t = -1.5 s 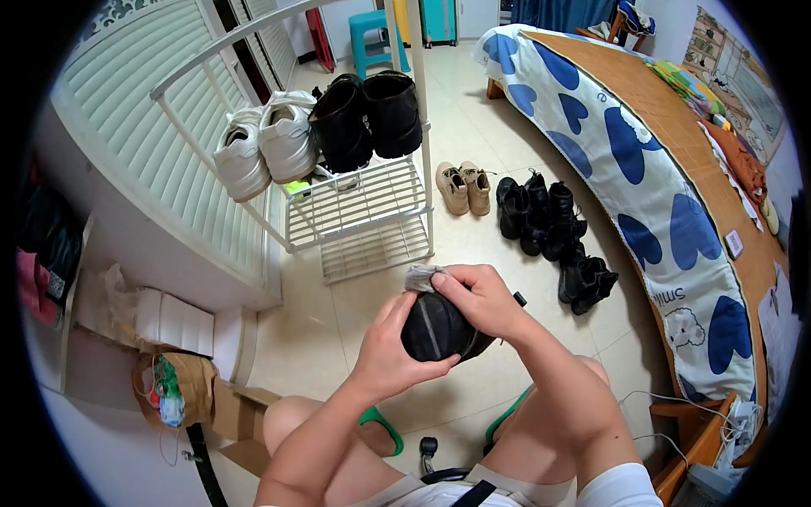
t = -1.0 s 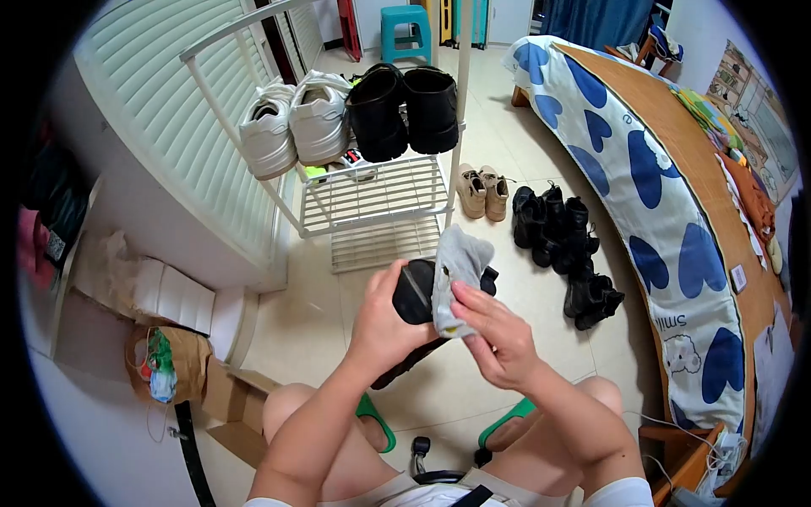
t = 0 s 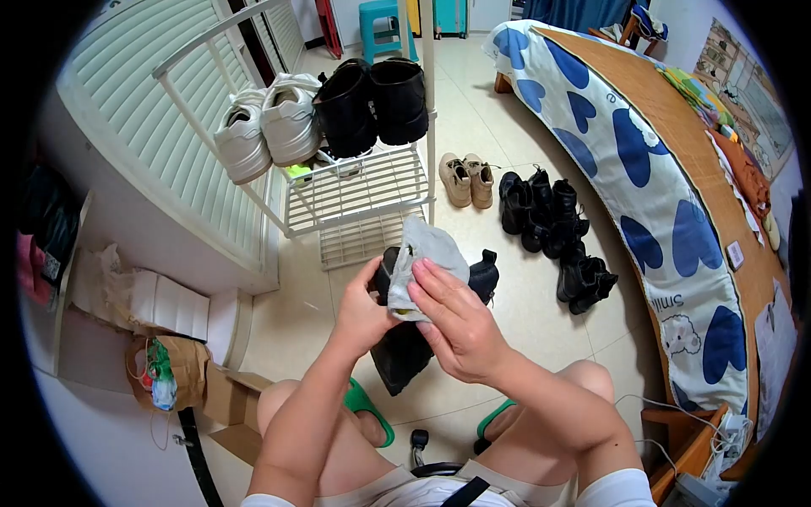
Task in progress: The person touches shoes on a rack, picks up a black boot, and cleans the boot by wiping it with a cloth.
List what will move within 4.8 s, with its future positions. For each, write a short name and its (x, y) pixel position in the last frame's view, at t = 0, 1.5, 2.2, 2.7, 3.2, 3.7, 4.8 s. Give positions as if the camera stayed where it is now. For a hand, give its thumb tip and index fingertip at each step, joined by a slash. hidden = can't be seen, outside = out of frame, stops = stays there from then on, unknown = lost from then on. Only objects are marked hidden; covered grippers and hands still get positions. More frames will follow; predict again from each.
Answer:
black lace-up boot: (412, 332) (421, 305) (411, 307) (397, 275) (393, 262) (376, 267) (423, 314)
gray cloth: (423, 264) (466, 249) (457, 258) (430, 280) (421, 291) (490, 283) (486, 276)
left hand: (421, 302)/(397, 257) (401, 315)/(366, 255) (385, 297)/(375, 259) (369, 274)/(366, 255) (357, 270)/(358, 255) (292, 256)/(326, 231) (356, 280)/(419, 302)
right hand: (423, 323)/(410, 286) (481, 270)/(471, 233) (475, 275)/(467, 225) (427, 320)/(405, 294) (420, 330)/(400, 303) (500, 280)/(476, 230) (477, 288)/(466, 257)

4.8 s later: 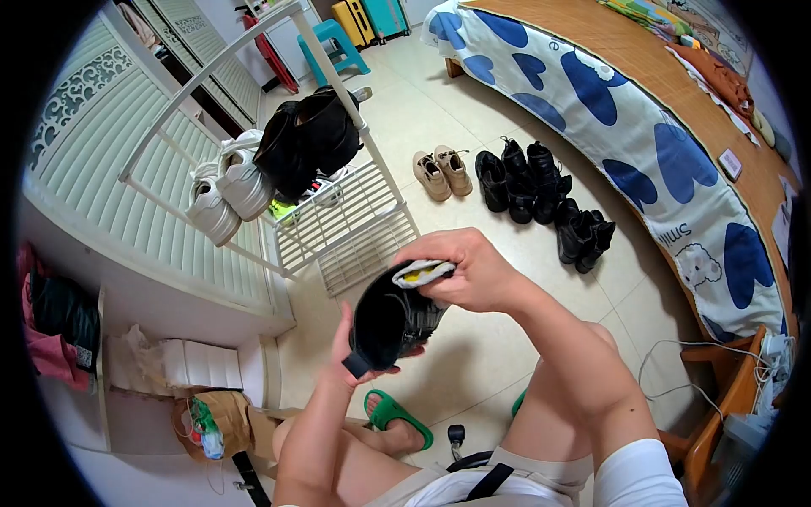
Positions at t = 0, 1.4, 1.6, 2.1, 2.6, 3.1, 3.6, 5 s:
black lace-up boot: (393, 319) (403, 307) (384, 307) (384, 295) (389, 291) (409, 326) (396, 347) (409, 317)
gray cloth: (422, 273) (445, 211) (418, 235) (419, 224) (452, 199) (409, 231) (399, 258) (395, 243)
left hand: (337, 302)/(401, 307) (352, 342)/(393, 305) (338, 332)/(375, 299) (332, 337)/(376, 299) (330, 337)/(367, 292) (358, 338)/(381, 308) (372, 333)/(377, 298) (381, 348)/(374, 309)
right hand: (418, 285)/(396, 261) (460, 239)/(429, 201) (443, 301)/(387, 286) (455, 270)/(401, 232) (469, 237)/(447, 187) (443, 298)/(391, 282) (422, 326)/(378, 310) (413, 270)/(398, 244)

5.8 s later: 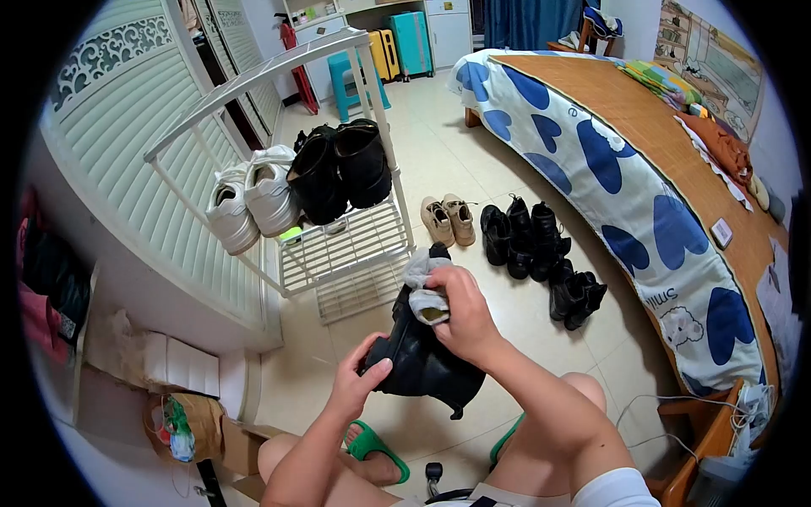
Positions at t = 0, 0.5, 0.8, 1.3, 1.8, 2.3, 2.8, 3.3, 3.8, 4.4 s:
black lace-up boot: (416, 352) (408, 362) (413, 319) (416, 359) (425, 351) (412, 328) (407, 324) (401, 353) (391, 332) (420, 305)
gray cloth: (427, 286) (405, 320) (390, 358) (421, 301) (475, 249) (413, 363) (466, 285) (402, 317) (414, 318) (391, 329)
left hand: (388, 365)/(387, 341) (369, 346)/(383, 332) (361, 343)/(379, 331) (367, 353)/(387, 342) (357, 367)/(389, 346) (355, 353)/(379, 340) (345, 333)/(372, 327) (367, 334)/(387, 325) (363, 328)/(380, 323) (363, 323)/(394, 319)
right hand: (434, 308)/(434, 281) (419, 340)/(410, 322) (412, 383)/(396, 369) (435, 334)/(424, 312) (475, 275)/(480, 252) (441, 376)/(422, 373) (481, 300)/(472, 278) (422, 341)/(402, 326) (429, 333)/(418, 325) (404, 362)/(395, 354)

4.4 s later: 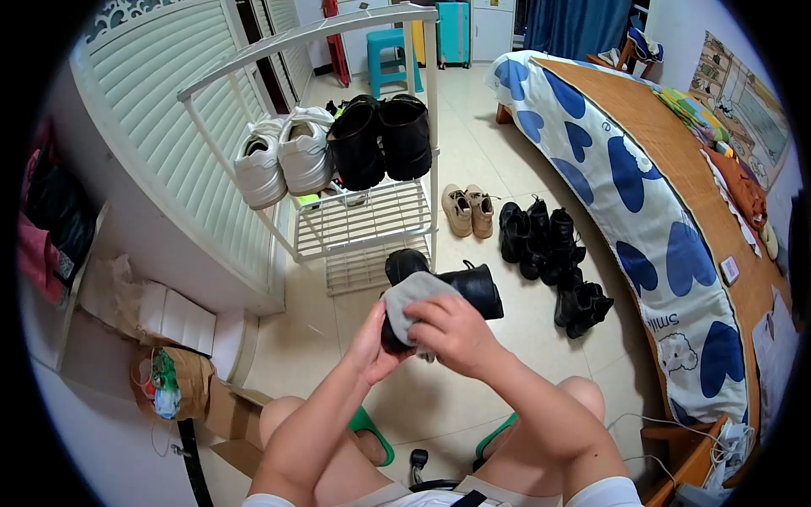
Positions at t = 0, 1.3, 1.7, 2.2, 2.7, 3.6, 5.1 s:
black lace-up boot: (444, 286) (435, 275) (407, 291) (409, 300) (402, 288) (384, 303) (434, 351)
gray cloth: (416, 305) (411, 310) (470, 268) (457, 285) (505, 321) (504, 317) (425, 268)
left hand: (383, 296)/(415, 297) (376, 302)/(415, 303) (372, 307)/(404, 313) (378, 320)/(393, 313) (378, 337)/(358, 298) (388, 329)/(379, 300) (428, 357)/(426, 344)
right hand: (424, 341)/(417, 331) (425, 344)/(403, 324) (480, 290)/(470, 259) (470, 296)/(460, 272) (483, 299)/(475, 291) (490, 299)/(488, 288) (433, 302)/(416, 268)

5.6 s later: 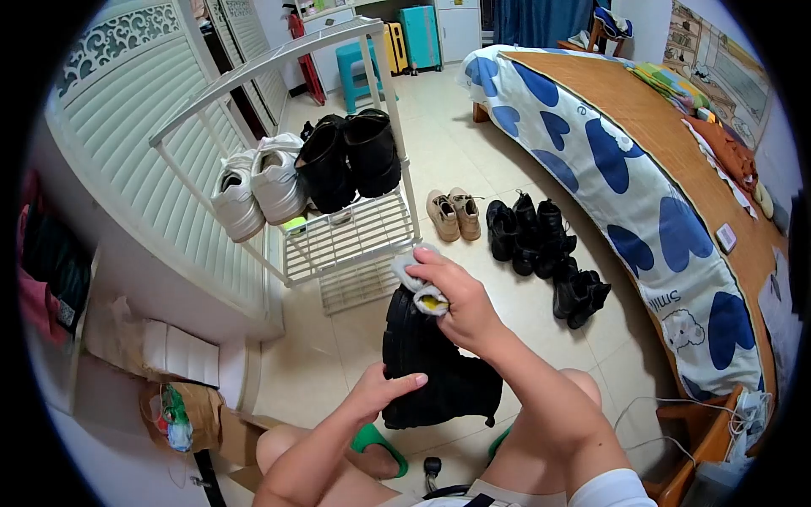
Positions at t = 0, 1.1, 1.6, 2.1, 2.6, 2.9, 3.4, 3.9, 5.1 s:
black lace-up boot: (428, 365) (407, 352) (424, 326) (427, 298) (389, 315) (394, 320) (391, 315) (389, 314) (424, 345)
gray cloth: (419, 281) (459, 330) (470, 323) (468, 310) (451, 308) (432, 286) (431, 274) (423, 277) (454, 265)
left hand: (424, 377)/(419, 363) (378, 373)/(401, 342) (399, 340)/(389, 313) (433, 390)/(388, 315) (348, 339)/(355, 319) (351, 338)/(369, 314) (344, 327)/(371, 304) (340, 322)/(368, 300) (379, 335)/(396, 319)
right hand: (428, 305)/(411, 273) (432, 337)/(449, 339) (442, 324)/(450, 319) (445, 291)/(449, 295) (437, 292)/(442, 293) (421, 311)/(423, 272) (422, 302)/(420, 259) (413, 306)/(413, 261) (468, 236)/(452, 244)

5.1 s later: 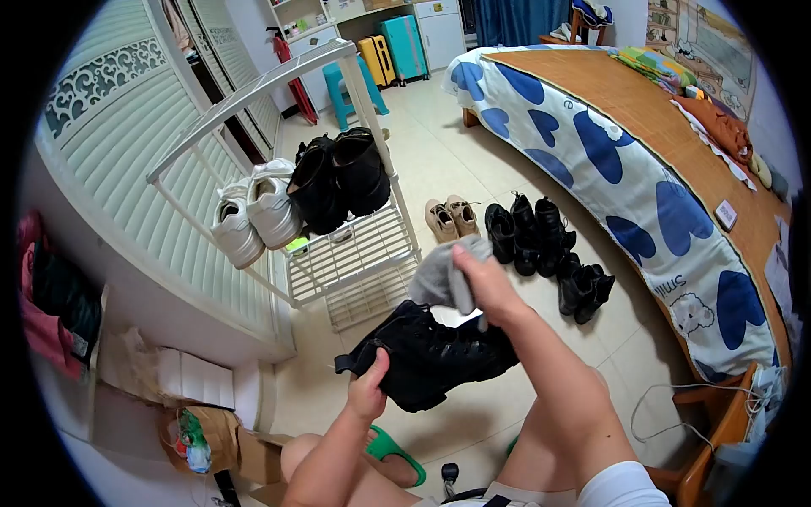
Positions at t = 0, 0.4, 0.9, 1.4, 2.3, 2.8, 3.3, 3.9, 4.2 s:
black lace-up boot: (424, 355) (394, 345) (382, 330) (372, 314) (373, 325) (384, 326) (382, 325) (386, 330) (389, 330)
gray cloth: (446, 275) (419, 325) (447, 272) (376, 346) (419, 287) (426, 273) (416, 299) (445, 288) (487, 260)
left hand: (379, 348)/(396, 331) (355, 330)/(370, 319) (331, 325)/(349, 311) (326, 326)/(357, 315) (323, 325)/(351, 308) (328, 328)/(353, 310) (329, 328)/(356, 312) (331, 332)/(355, 313) (327, 331)/(349, 311)
right hand: (457, 245)/(444, 254) (403, 352)/(409, 314) (450, 298)/(450, 268) (405, 400)/(365, 364) (425, 314)/(417, 284) (427, 307)/(427, 279) (425, 314)/(419, 301) (445, 288)/(457, 261) (491, 236)/(495, 233)

